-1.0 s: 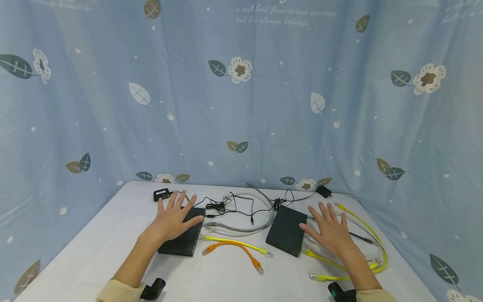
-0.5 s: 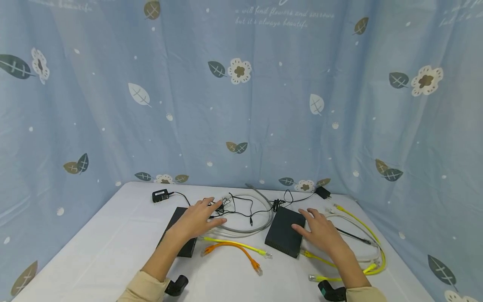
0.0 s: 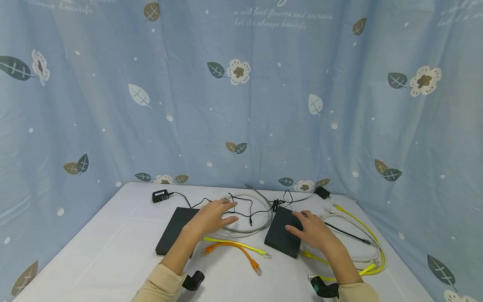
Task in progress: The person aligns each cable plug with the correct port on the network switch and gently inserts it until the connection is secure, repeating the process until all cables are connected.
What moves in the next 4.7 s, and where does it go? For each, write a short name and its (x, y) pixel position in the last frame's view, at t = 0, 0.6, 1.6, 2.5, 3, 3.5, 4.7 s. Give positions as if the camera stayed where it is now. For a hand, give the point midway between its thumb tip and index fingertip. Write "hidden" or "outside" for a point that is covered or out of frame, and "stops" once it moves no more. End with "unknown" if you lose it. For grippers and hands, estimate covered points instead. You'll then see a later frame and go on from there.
left hand: (236, 214) (244, 222) (251, 223) (250, 224) (250, 225) (251, 230) (255, 228)

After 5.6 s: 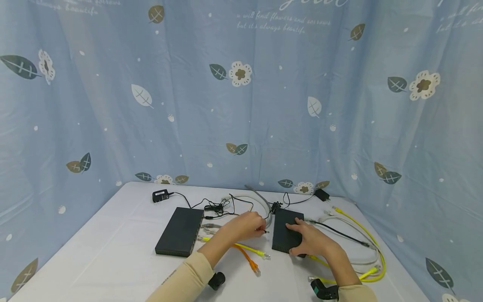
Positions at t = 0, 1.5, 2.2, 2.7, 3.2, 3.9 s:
left hand: (261, 235) (265, 238) (267, 240) stops

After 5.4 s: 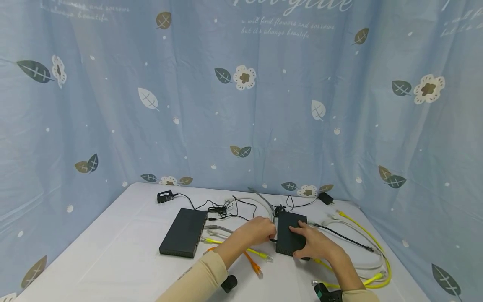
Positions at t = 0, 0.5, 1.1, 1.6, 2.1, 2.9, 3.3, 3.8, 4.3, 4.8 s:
left hand: (268, 242) (270, 243) (275, 245) (283, 245) (287, 245) (302, 246) (304, 248) (296, 249) (294, 249) (292, 249)

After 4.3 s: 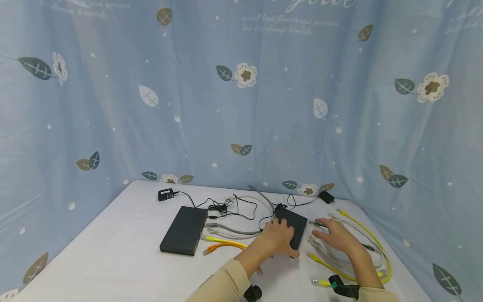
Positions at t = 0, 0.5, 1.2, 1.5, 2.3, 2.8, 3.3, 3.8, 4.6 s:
right hand: (313, 229) (320, 229) (322, 233) (322, 234) (321, 238) (323, 236) (321, 238) stops

